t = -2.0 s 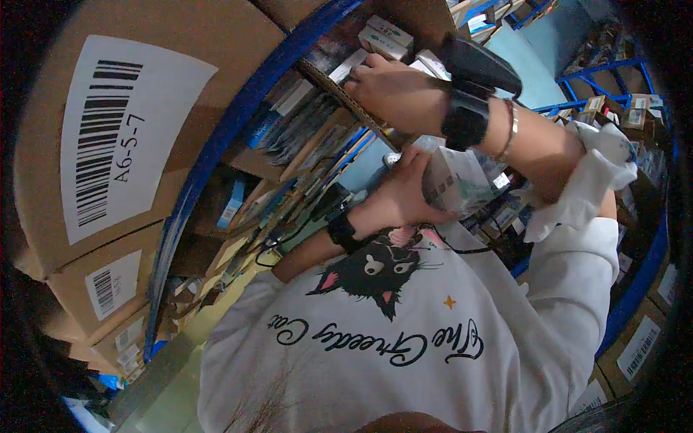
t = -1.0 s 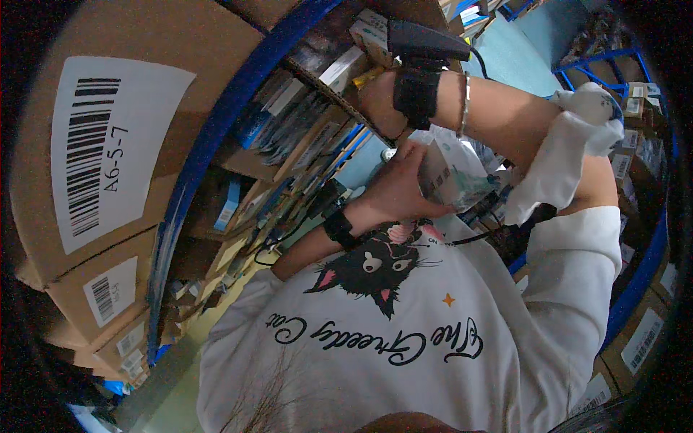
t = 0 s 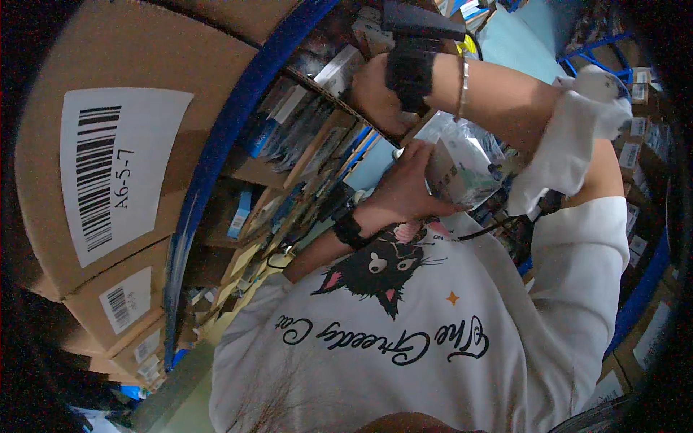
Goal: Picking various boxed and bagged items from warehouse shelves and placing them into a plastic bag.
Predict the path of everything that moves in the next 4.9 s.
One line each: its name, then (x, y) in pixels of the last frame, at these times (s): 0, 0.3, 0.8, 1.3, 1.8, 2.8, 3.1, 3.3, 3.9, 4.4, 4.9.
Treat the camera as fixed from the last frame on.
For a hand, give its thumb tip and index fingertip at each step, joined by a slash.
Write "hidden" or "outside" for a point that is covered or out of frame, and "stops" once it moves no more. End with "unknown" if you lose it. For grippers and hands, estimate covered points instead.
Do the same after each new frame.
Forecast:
clear plastic bag: (466, 154) (465, 159) (467, 167) (463, 142) (469, 152) (471, 169) (471, 168) (466, 164) (459, 149) (464, 133) (462, 147)
small yellow box: (386, 110) (393, 122) stops
small yellow box: hidden hidden hidden hidden hidden hidden hidden hidden hidden (323, 50) (343, 69)
right hand: (382, 114)/(375, 107) (385, 122)/(374, 114) (384, 126)/(366, 114) (381, 118)/(370, 110) (381, 117)/(379, 112) (365, 86)/(346, 73) (407, 103)/(383, 96) (414, 114)/(392, 110) (316, 65)/(304, 60) (326, 66)/(310, 44) (389, 99)/(385, 84)

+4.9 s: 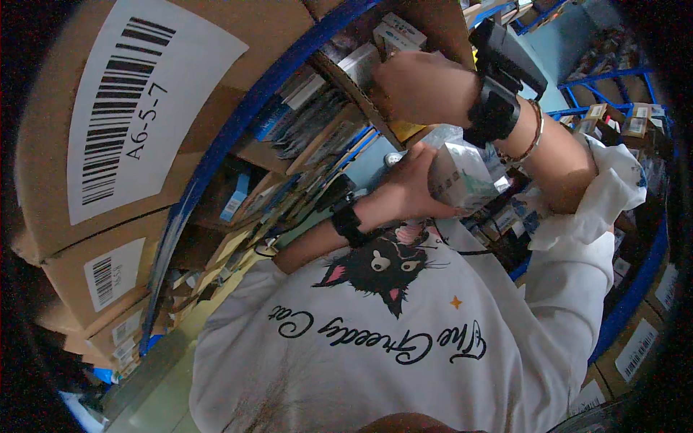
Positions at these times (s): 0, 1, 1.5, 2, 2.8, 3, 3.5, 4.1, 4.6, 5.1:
clear plastic bag: (463, 157) (467, 146) (468, 148) (463, 155) (471, 155) (471, 151) (467, 145) (459, 140) (456, 137) (473, 146)
green and white medicine box: (469, 171) (468, 171) (470, 174) (465, 177) (468, 178) (471, 178) (475, 180) (477, 177) (487, 145) (484, 85)
green and white medicine box: hidden hidden hidden hidden hidden hidden hidden (468, 199) (469, 189) (464, 185)
green and white medicine box: hidden hidden hidden hidden hidden hidden hidden (462, 215) (462, 212) (454, 200)
green and white medicine box: hidden hidden hidden hidden hidden hidden hidden (457, 224) (456, 223) (448, 213)
small yellow box: (367, 65) (392, 106) stops
left hand: (452, 213)/(437, 152) (452, 213)/(440, 155) (448, 212)/(436, 157) (449, 213)/(438, 160) (453, 217)/(448, 154) (454, 216)/(447, 152) (449, 218)/(447, 163) (449, 219)/(445, 165) (452, 217)/(442, 165) (450, 216)/(441, 157)
right hand: (401, 102)/(399, 86) (477, 75)/(454, 59) (476, 91)/(461, 77) (493, 185)/(471, 141) (493, 207)/(465, 150) (497, 201)/(468, 142) (491, 204)/(467, 157) (500, 190)/(471, 141) (512, 128)/(485, 119) (513, 109)/(507, 70)

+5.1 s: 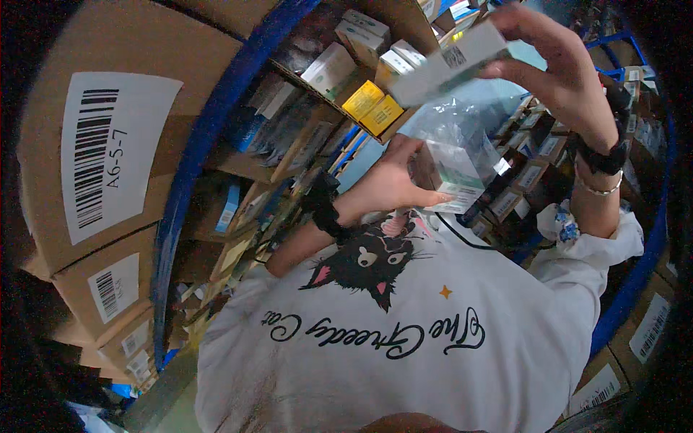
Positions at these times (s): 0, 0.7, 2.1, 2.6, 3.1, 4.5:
clear plastic bag: (457, 130) (451, 146) (475, 108) (476, 109) (461, 115) (471, 90)
green and white medicine box: (449, 65) hidden (347, 79) stops
green and white medicine box: (453, 171) (449, 169) (499, 182) (494, 184) (516, 132) (506, 161)
green and white medicine box: (444, 187) hidden hidden hidden (501, 140) (485, 155)
green and white medicine box: (440, 201) hidden hidden hidden (488, 146) (468, 150)
left hand: (441, 204)/(427, 146) (440, 204)/(424, 153) (477, 156)/(460, 124) (456, 150)/(457, 143) (444, 117)/(444, 115) (450, 113)/(465, 118)
right hand: (484, 84)/(469, 45) (338, 69)/(331, 64) (494, 132)/(491, 128) (480, 136)/(476, 135) (522, 63)/(517, 78) (507, 198)/(481, 111)

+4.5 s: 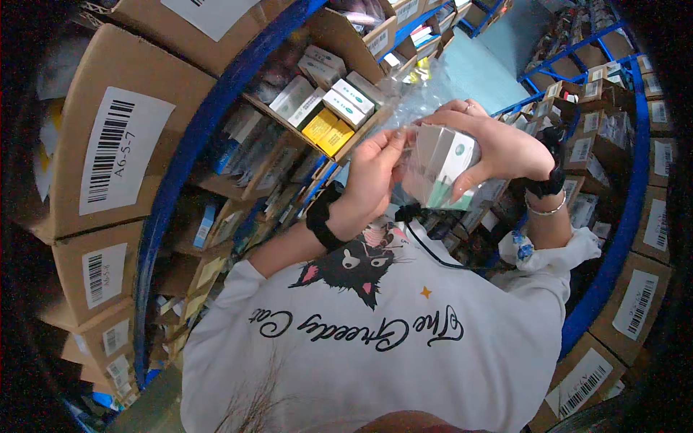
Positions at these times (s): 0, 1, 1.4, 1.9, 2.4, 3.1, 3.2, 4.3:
clear plastic bag: (417, 108) (382, 81) (397, 99) (446, 179) (440, 209) (428, 199) (427, 195) (420, 184)
green and white medicine box: (453, 168) (475, 114) (520, 105) (476, 99) (442, 136) (505, 65) (493, 70) (305, 90)
green and white medicine box: (432, 165) (457, 125) (500, 98) (460, 93) (420, 136) (426, 140) (423, 140) (417, 141)
green and white medicine box: (416, 162) (439, 135) (480, 94) (443, 89) (403, 137) (408, 134) stops
left hand: (400, 132)/(415, 135) (354, 95)/(357, 86) (358, 105)/(354, 93) (436, 148)/(416, 102) (434, 179)/(406, 139) (416, 168)/(400, 133) (414, 166)/(398, 133) (405, 163)/(394, 130)
right hand: (457, 202)/(426, 126) (484, 139)/(462, 83) (545, 93)/(502, 56) (489, 100)/(471, 57) (447, 129)/(422, 106) (539, 55)/(527, 25) (512, 60)/(505, 23) (323, 69)/(291, 59)

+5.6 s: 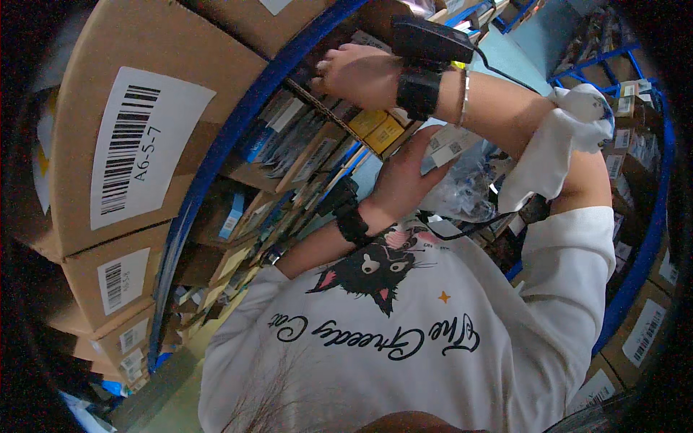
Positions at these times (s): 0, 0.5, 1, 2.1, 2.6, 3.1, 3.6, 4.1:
clear plastic bag: (463, 189) (459, 188) (457, 189) (465, 205) (467, 192) (463, 198) (461, 195) (456, 194)
green and white medicine box: (455, 148) (452, 149) (445, 152) (471, 134) (522, 96) (483, 55) (351, 78) (327, 85)
green and white medicine box: (444, 136) (441, 138) (435, 142) (444, 141) (454, 151) (464, 166) (460, 160) (456, 159)
left hand: (448, 163)/(439, 126) (447, 163)/(434, 125) (447, 163)/(433, 121) (455, 173)/(432, 139) (448, 166)/(433, 145) (440, 180)/(445, 154) (442, 176)/(443, 153) (442, 174)/(439, 154)
right hand: (341, 89)/(321, 79) (337, 92)/(316, 84) (329, 92)/(307, 84) (492, 137)/(482, 104) (539, 101)/(527, 70) (518, 47)/(507, 43) (395, 78)/(383, 57) (355, 69)/(329, 59)

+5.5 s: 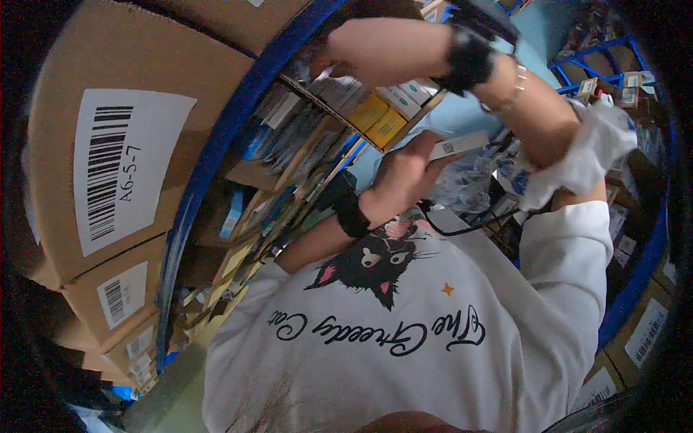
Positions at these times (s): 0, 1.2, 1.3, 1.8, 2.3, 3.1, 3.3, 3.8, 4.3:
green and white medicine box: (327, 82) (418, 51) (415, 49) (330, 65) (327, 61) (317, 63) (319, 63) (334, 67) (328, 79)
right hand: (347, 73)/(325, 71) (445, 74)/(448, 65) (449, 73)/(443, 50) (371, 62)/(352, 49) (355, 51)/(330, 30) (356, 48)/(313, 40) (359, 49)/(320, 41) (350, 56)/(332, 40) (330, 43)/(306, 39)

